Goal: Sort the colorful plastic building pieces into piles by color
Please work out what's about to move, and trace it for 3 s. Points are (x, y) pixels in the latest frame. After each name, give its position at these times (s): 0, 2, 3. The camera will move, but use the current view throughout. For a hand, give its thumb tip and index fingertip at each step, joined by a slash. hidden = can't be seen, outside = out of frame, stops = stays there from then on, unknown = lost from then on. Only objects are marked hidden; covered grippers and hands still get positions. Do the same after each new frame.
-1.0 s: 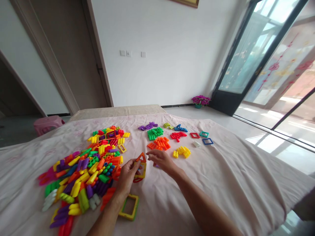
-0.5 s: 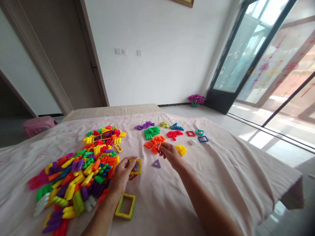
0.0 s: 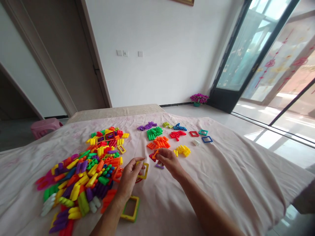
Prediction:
orange triangle tile: (154, 156) (166, 168) (167, 171)
yellow square frame tile: (143, 171) (140, 166) (140, 162)
red triangle tile: hidden (160, 165) (162, 171)
left hand: (144, 162)/(144, 160) (138, 159)/(139, 157) (138, 161)/(136, 156)
right hand: (156, 155)/(154, 156) (162, 162)/(160, 161) (173, 152)/(170, 148)

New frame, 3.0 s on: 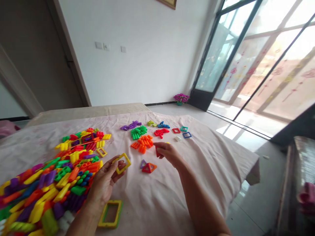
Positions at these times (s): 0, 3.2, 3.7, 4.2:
yellow square frame tile: (123, 163) (189, 135) (187, 138) (187, 138)
red semicircle tile: (158, 152) (170, 139) stops
right hand: (157, 150)/(154, 145) (189, 138)/(190, 134) unknown

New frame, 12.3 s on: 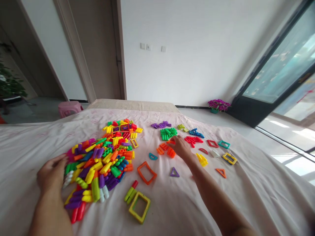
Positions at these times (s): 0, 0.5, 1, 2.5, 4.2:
orange peg block: (128, 168) (129, 168) (155, 146) hidden hidden
right hand: (170, 143)/(172, 142) (128, 175)/(131, 165) (154, 148)/(154, 147) (170, 144)/(169, 141) (182, 147)/(180, 146)

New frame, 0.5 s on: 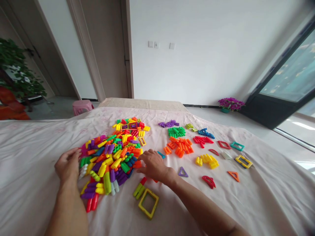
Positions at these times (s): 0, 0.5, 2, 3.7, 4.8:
orange peg block: (138, 165) (163, 144) hidden hidden hidden
right hand: (137, 171)/(139, 162) (162, 147)/(162, 145) (178, 143)/(178, 141) (192, 147)/(189, 146) (173, 148)/(169, 147)

